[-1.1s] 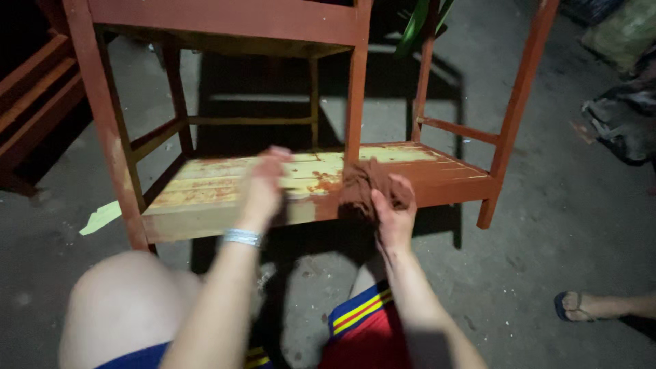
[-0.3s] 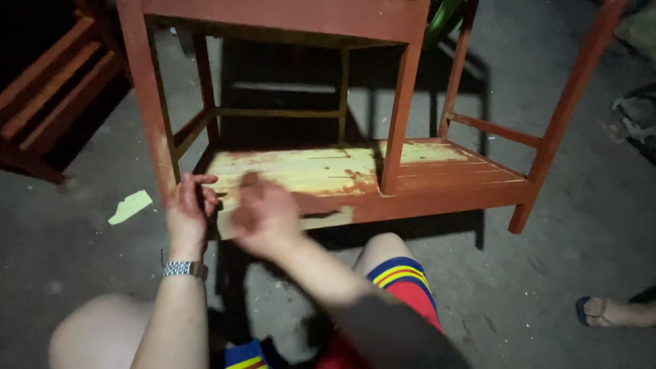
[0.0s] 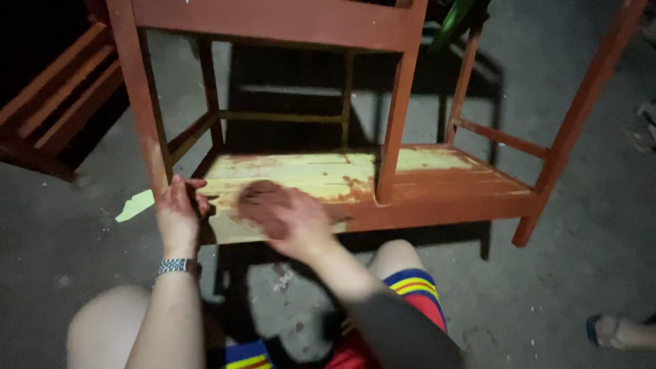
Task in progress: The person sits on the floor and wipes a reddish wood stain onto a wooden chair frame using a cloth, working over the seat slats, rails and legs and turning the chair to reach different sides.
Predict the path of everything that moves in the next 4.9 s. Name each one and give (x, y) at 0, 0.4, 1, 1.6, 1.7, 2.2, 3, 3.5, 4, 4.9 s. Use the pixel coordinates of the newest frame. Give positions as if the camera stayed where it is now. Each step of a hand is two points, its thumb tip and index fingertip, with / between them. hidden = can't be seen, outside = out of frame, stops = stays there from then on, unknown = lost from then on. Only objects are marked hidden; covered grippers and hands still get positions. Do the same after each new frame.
reddish-brown staining cloth: (262, 206) (313, 192) (321, 197) (349, 203) (345, 204) (273, 218) (326, 213) (348, 221) (340, 241) (233, 234)
left hand: (176, 171)/(204, 183) (185, 156)/(187, 162) (230, 178)/(226, 173) (262, 195)/(265, 192) (262, 199)/(267, 194) (249, 204)/(258, 195) (236, 189)/(251, 194) (235, 188)/(252, 194) (237, 180)/(255, 189) (184, 197)/(193, 188)
right hand: (269, 234)/(269, 206) (311, 222)/(316, 193) (317, 217)/(324, 194) (346, 216)/(361, 194) (330, 216)/(346, 199) (253, 226)/(280, 211) (320, 220)/(346, 219) (332, 227)/(352, 234) (358, 247)/(373, 247) (208, 264)/(237, 239)

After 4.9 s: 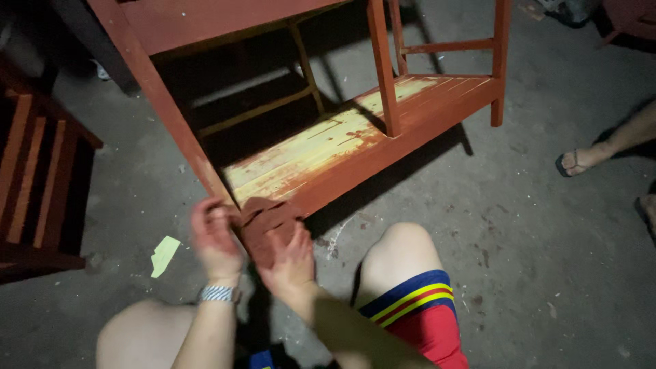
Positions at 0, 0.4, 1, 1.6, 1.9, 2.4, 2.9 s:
reddish-brown staining cloth: (269, 225) (327, 182) (282, 205) (270, 214) (279, 252) (250, 205) (264, 271)
left hand: (220, 209)/(221, 199) (234, 213)/(233, 209) (234, 207)/(242, 212) (234, 206)/(238, 212) (233, 205)/(233, 202) (196, 200)/(225, 199) (198, 208)/(228, 206)
right hand: (261, 261)/(274, 227) (321, 207)/(333, 189) (285, 235)/(293, 209) (259, 256)/(267, 223) (284, 278)/(286, 251) (252, 234)/(253, 209) (275, 286)/(274, 267)

